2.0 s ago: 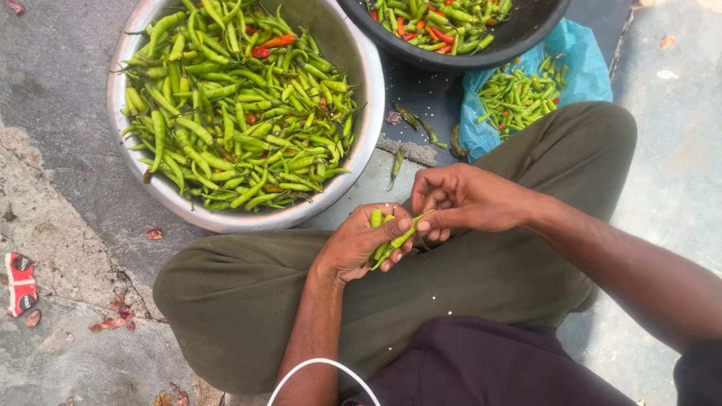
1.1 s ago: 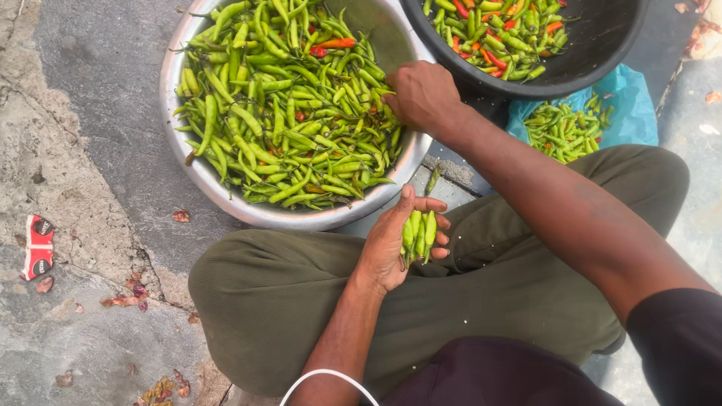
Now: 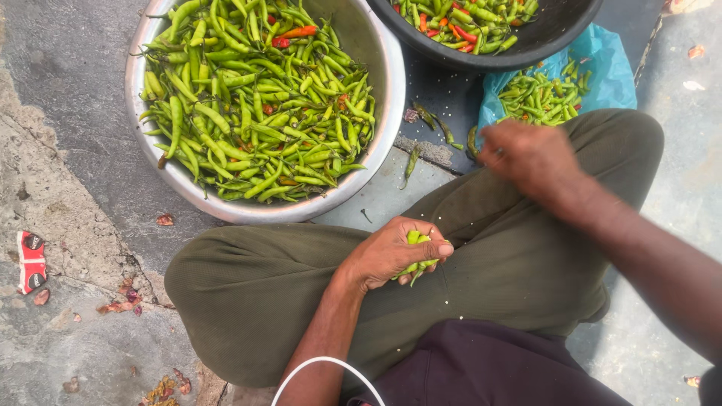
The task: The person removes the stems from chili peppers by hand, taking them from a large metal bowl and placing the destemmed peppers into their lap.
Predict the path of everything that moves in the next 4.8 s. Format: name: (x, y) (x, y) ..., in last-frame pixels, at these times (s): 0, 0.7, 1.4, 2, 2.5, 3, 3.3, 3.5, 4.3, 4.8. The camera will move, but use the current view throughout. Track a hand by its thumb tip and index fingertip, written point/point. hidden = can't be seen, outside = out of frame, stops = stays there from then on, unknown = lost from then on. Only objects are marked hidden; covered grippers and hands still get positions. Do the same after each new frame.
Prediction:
bunch of green chilies: (419, 253) (385, 213) (407, 252) (388, 227) (385, 220) (370, 222) (409, 254) (423, 265) (382, 216) (381, 218)
green chili pepper: hidden hidden hidden hidden hidden (408, 207) (452, 229) hidden hidden hidden
left hand: (447, 240)/(439, 252) (399, 190)/(401, 192) (434, 241)/(431, 248) (402, 205)/(416, 195) (410, 204)/(413, 197) (381, 194)/(382, 192) (437, 238)/(436, 244) (455, 261)/(447, 264) (403, 196)/(404, 195) (397, 195)/(399, 196)
right hand: (480, 150)/(482, 138) (359, 135)/(348, 125) (449, 247)/(439, 231) (426, 118)/(424, 98) (334, 93)/(335, 85) (426, 203)/(397, 195) (452, 239)/(440, 223) (462, 228)/(454, 203) (276, 80)/(284, 70) (348, 85)/(324, 83)

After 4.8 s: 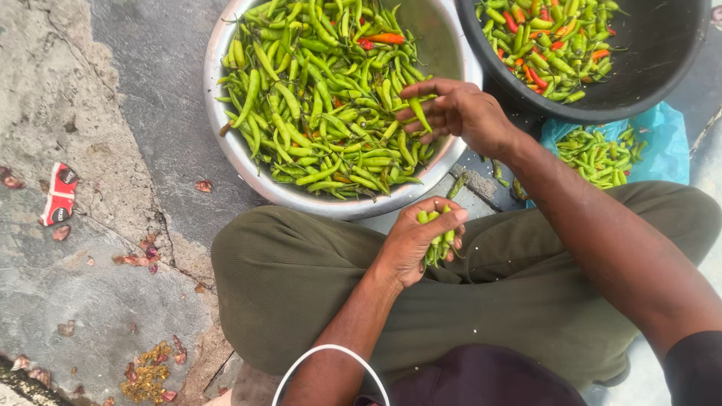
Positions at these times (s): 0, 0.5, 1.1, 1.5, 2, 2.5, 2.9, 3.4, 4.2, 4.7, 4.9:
bunch of green chilies: (438, 235) (467, 291) (462, 263) (450, 252) (453, 251) (460, 276) (466, 278) (466, 275) (463, 272) (469, 267) (468, 253)
green chili pepper: (420, 113) (507, 294) hidden hidden hidden hidden hidden hidden hidden hidden hidden
green chili pepper: hidden hidden hidden hidden (392, 88) (504, 262) hidden hidden hidden hidden hidden
green chili pepper: hidden hidden hidden hidden hidden hidden hidden hidden (500, 267) (483, 264) hidden
left hand: (460, 215)/(458, 217) (486, 303)/(488, 291) (491, 263)/(493, 243) (483, 245)/(485, 233) (489, 246)/(486, 239) (476, 260)/(487, 256) (499, 286)/(491, 269) (500, 276)/(499, 263) (489, 258)/(489, 253) (498, 265)/(492, 259) (489, 241)/(487, 234)
right hand: (434, 100)/(407, 93) (515, 285)/(502, 277) (580, 175)/(590, 168) (402, 119)/(406, 108) (407, 96)/(409, 94) (529, 256)/(515, 248) (589, 184)/(606, 186) (422, 171)/(427, 160) (519, 258)/(510, 241) (605, 170)/(604, 160) (565, 162)/(562, 131)

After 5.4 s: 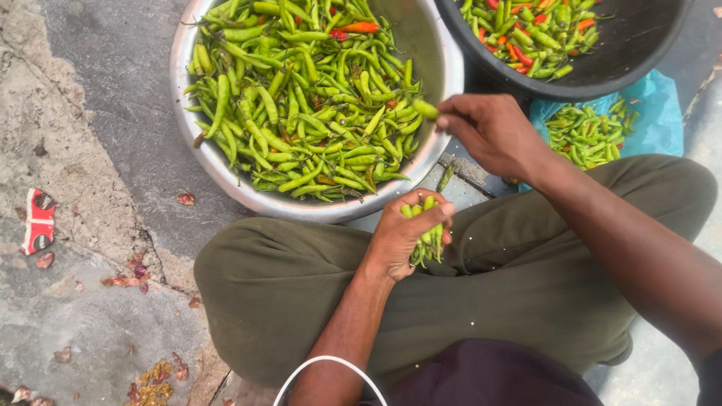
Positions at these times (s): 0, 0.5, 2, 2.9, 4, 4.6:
bunch of green chilies: (425, 230) (446, 272) (452, 267) (445, 259) (456, 281) (451, 261)
green chili pepper: (426, 109) (470, 253) hidden hidden hidden hidden
left hand: (442, 206)/(440, 204) (482, 277)/(474, 268) (480, 260)/(479, 247) (470, 253)/(471, 245) (491, 275)/(483, 267) (480, 262)/(479, 249)
right hand: (444, 125)/(442, 119) (491, 238)/(482, 222) (500, 244)/(489, 230) (344, 99)/(342, 70) (560, 169)/(563, 161) (343, 73)/(344, 56)

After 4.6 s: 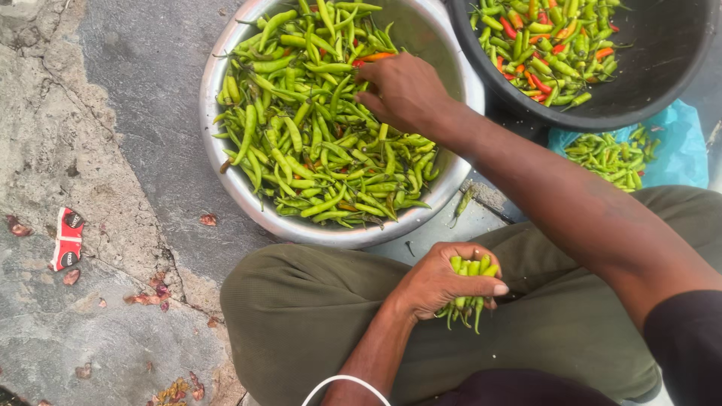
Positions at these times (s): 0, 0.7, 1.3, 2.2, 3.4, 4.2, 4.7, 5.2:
bunch of green chilies: (470, 286) (456, 273) (487, 300) (469, 276) (477, 304) (475, 296) (458, 280) (472, 318)
green chili pepper: hidden (495, 186) (526, 278) hidden hidden hidden hidden hidden
green chili pepper: hidden hidden hidden hidden hidden hidden (487, 148) (507, 305)
left hand: (500, 289)/(499, 275) (486, 260)/(479, 252) (512, 306)/(507, 295) (496, 274)/(496, 264) (511, 314)/(501, 300) (504, 304)/(502, 289) (490, 276)/(484, 265) (494, 333)/(507, 314)
right hand: (364, 100)/(365, 83) (507, 194)/(501, 183) (533, 288)/(540, 283) (391, 133)/(397, 129) (587, 199)/(592, 191) (387, 122)/(398, 118) (494, 159)/(497, 148) (521, 290)/(506, 281)

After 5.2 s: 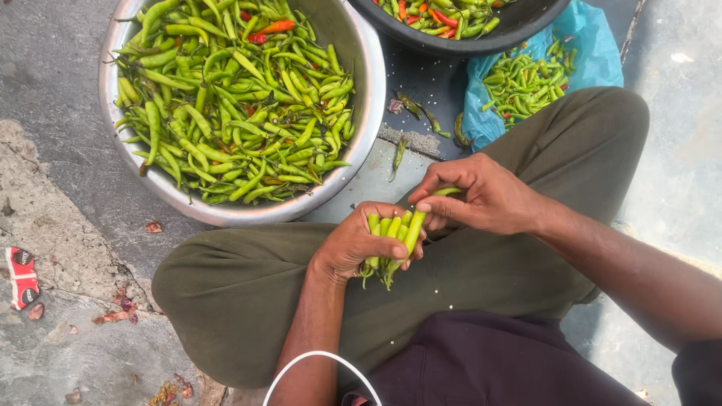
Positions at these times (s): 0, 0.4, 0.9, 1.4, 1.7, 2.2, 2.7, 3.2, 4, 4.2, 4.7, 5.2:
bunch of green chilies: (386, 244) (381, 229) (382, 233) (401, 252) (393, 232) (393, 228) (390, 228) (380, 241) (429, 288) (432, 283) (466, 331) (416, 267)
long green chili pepper: hidden hidden hidden hidden hidden hidden (310, 64) (461, 207) (518, 238) (494, 294) (503, 316) hidden
left hand: (405, 252)/(422, 232) (410, 232)/(410, 219) (409, 220)/(410, 211) (427, 254)/(425, 241) (414, 225)/(420, 209) (415, 227)/(420, 212) (412, 222)/(414, 208) (398, 226)/(396, 208) (450, 279)/(451, 265) (452, 277)/(452, 255) (501, 348)/(496, 326) (437, 254)/(434, 235)
right hand: (427, 205)/(416, 201) (426, 227)/(432, 225) (443, 218)/(427, 217) (505, 104)/(512, 95) (459, 91)/(455, 66) (251, 88)/(251, 83) (330, 84)/(326, 81) (460, 231)/(438, 217) (489, 244)/(498, 239) (514, 292)/(496, 292) (527, 323)/(516, 314) (557, 89)/(560, 70)

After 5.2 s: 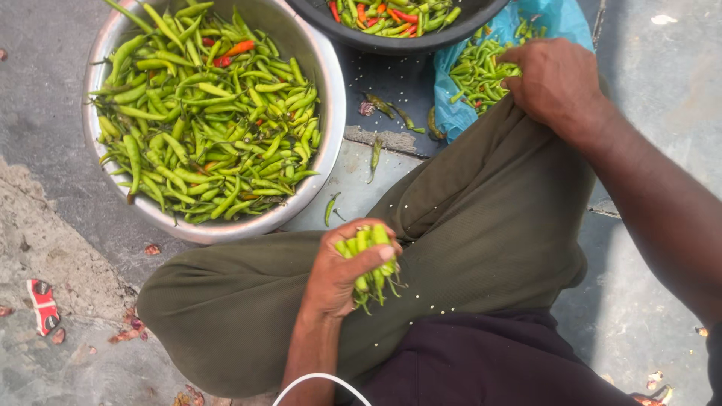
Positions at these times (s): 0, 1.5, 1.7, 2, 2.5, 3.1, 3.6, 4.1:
bunch of green chilies: (370, 264) (410, 285) (363, 256) (349, 226) (344, 220) (317, 260) (382, 297) (370, 286)
green chili pepper: hidden hidden hidden hidden hidden (371, 209) (409, 211) (398, 290)
left hand: (387, 250)/(387, 232) (441, 283)/(433, 270) (394, 248)/(388, 237) (368, 211)/(364, 204) (361, 213)/(364, 199) (322, 235)/(325, 227) (407, 289)/(406, 276) (395, 284)/(397, 263)
right hand: (500, 78)/(500, 59) (473, 90)/(472, 80) (482, 72)/(464, 57) (255, 145)/(252, 133) (245, 72)/(248, 71) (380, 209)/(368, 202) (400, 233)/(423, 227) (419, 283)/(406, 265)

